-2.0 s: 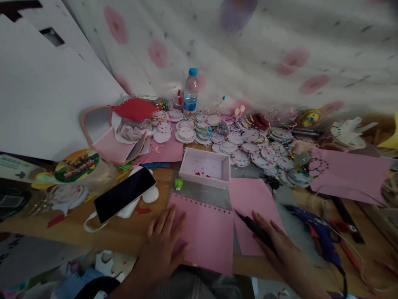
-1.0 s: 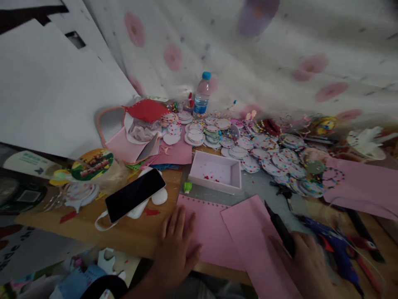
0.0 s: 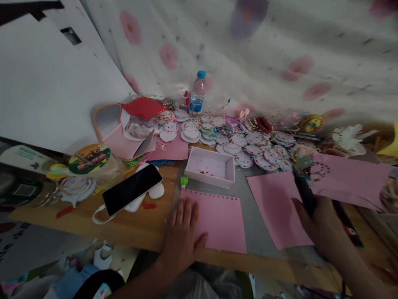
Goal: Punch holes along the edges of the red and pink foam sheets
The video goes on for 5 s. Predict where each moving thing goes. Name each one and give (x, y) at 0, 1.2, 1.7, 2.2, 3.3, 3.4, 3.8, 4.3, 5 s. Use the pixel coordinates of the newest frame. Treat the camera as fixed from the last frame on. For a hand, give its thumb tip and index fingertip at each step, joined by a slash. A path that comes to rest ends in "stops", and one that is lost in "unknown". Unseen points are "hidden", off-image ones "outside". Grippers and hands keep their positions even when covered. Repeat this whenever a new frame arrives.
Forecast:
small pink sheet: (216, 222) (208, 219) (220, 216) (226, 221) (217, 234) (218, 233) (218, 236) (219, 240) (216, 247)
black utility knife: hidden hidden (241, 203) hidden (257, 191) (271, 208) (271, 208) (271, 208) (260, 206)
perforated pink strip: hidden hidden hidden hidden (256, 194) (257, 188) (190, 182) (157, 187) (157, 187)
shallow white box: (210, 167) (210, 167) (210, 167) (210, 167) (210, 167) (210, 167) (210, 167) (221, 183) (220, 177)
left hand: (204, 232)/(200, 204) (204, 238)/(194, 204) (202, 235)/(194, 204) (199, 234)/(195, 204) (196, 257)/(207, 225) (196, 257)/(207, 225) (194, 258)/(206, 225) (195, 259)/(199, 230) (189, 241)/(197, 216)

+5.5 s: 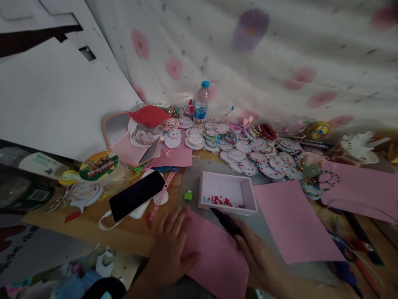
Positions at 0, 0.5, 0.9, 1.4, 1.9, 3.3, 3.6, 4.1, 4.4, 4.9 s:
small pink sheet: (215, 253) (209, 259) (207, 259) (216, 255) (204, 260) (203, 253) (205, 259) (245, 252) (267, 291) (224, 257)
black utility knife: (229, 224) (200, 213) (197, 213) (247, 217) (279, 216) stops
shallow white box: (227, 194) (227, 194) (227, 194) (227, 194) (227, 194) (227, 194) (228, 182) (202, 195) (220, 230) (230, 214)
small green hole punch: (188, 195) (188, 195) (188, 195) (188, 195) (188, 195) (196, 198) (216, 195) (182, 218) (192, 247) (195, 236)
left hand: (196, 252)/(193, 221) (193, 249)/(194, 223) (192, 250)/(194, 221) (190, 250)/(194, 222) (188, 221)/(191, 217) (200, 203)/(203, 193) (218, 203)/(218, 192) (185, 223)/(187, 207) (193, 256)/(194, 234) (197, 236)/(202, 226)
right hand: (241, 235)/(231, 221) (223, 229)/(204, 209) (224, 235)/(205, 212) (266, 241)/(251, 217) (219, 256)/(220, 231) (223, 251)/(223, 225) (226, 251)/(226, 251) (253, 241)/(251, 237) (274, 284)/(267, 272) (227, 248)/(222, 242)

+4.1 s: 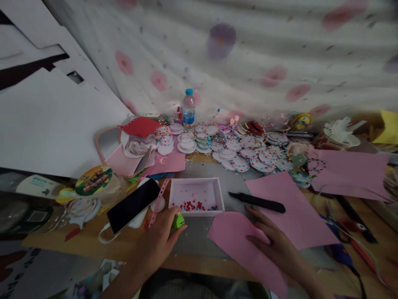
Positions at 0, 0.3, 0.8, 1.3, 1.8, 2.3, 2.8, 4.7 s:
small pink sheet: (244, 248) (265, 282) (220, 254) (216, 277) (220, 259) (191, 263) (187, 264) (219, 223)
shallow white box: (195, 197) (214, 228) (211, 203) stops
small green hole punch: (178, 222) (191, 249) (188, 236) (197, 235) (217, 205) (221, 208) (215, 222) (223, 188)
black smartphone with white loop: (133, 205) (133, 205) (133, 205) (133, 205) (133, 205) (133, 205) (133, 205) (142, 200)
left hand: (183, 226)/(182, 211) (192, 258)/(192, 236) (188, 236)/(195, 226) (205, 235)/(203, 222) (197, 233)/(191, 211) (194, 215)/(196, 219) (199, 218)/(200, 224) (150, 196)/(139, 180)
right hand: (250, 235)/(249, 232) (270, 273)/(264, 263) (222, 245)/(218, 240) (206, 249)/(196, 229) (217, 213)/(216, 192) (224, 214)/(217, 197) (220, 215)/(219, 214) (217, 192)/(218, 185)

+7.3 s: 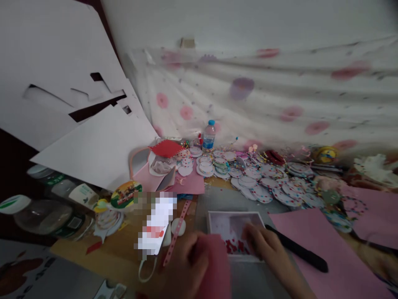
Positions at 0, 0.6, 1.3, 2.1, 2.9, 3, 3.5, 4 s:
small pink sheet: (215, 266) (235, 277) (234, 277) (234, 277) (236, 280) (236, 280) (235, 279) (241, 289)
black smartphone with white loop: (156, 224) (156, 224) (156, 224) hidden (163, 219) (163, 219) (166, 215) (162, 221)
left hand: (208, 245)/(208, 239) (220, 244)/(220, 256) (210, 230)/(212, 232) unknown
right hand: (248, 223)/(248, 242) (237, 246)/(249, 265) (238, 242)/(248, 262) (237, 241)/(249, 262) (238, 242)/(247, 261) (238, 242)/(248, 262) (238, 242)/(245, 261) (247, 240)/(248, 250)

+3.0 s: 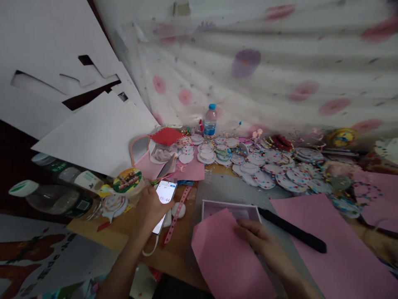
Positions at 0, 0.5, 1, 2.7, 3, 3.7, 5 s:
small pink sheet: (228, 257) (227, 257) (231, 265) (235, 271) (235, 270) (233, 268) (225, 271)
small green hole punch: hidden hidden (256, 246) (236, 222) (234, 222) (231, 221) (239, 230)
left hand: (171, 199)/(159, 194) (174, 198)/(164, 190) (225, 220)/(228, 217) (221, 220)/(228, 218) unknown
right hand: (232, 225)/(241, 242) (232, 225)/(239, 241) (240, 223)/(241, 232) (233, 234)/(230, 221) (231, 235)/(228, 225) (230, 229)/(227, 223) (237, 244)/(235, 231)

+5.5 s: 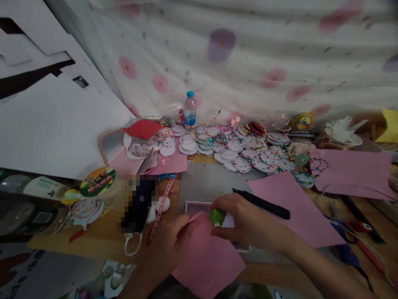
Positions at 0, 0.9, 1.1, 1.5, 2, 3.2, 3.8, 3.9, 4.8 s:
small pink sheet: (208, 257) (207, 260) (207, 260) (209, 260) (203, 258) (205, 259) (205, 257) (205, 258) (194, 256)
left hand: (193, 222)/(189, 237) (195, 225)/(191, 240) (194, 225)/(191, 239) (193, 219)/(182, 235) (194, 220)/(183, 235) (195, 223)/(184, 237) (192, 218)/(181, 232) (192, 218)/(180, 232) (183, 220)/(173, 234)
right hand: (215, 233)/(215, 221) (216, 234)/(213, 223) (213, 228)/(217, 223) (207, 218)/(210, 223) (208, 232)/(212, 227) (207, 232)/(210, 228) (211, 237)/(212, 230) (210, 236)/(212, 231) (213, 223)/(206, 213)

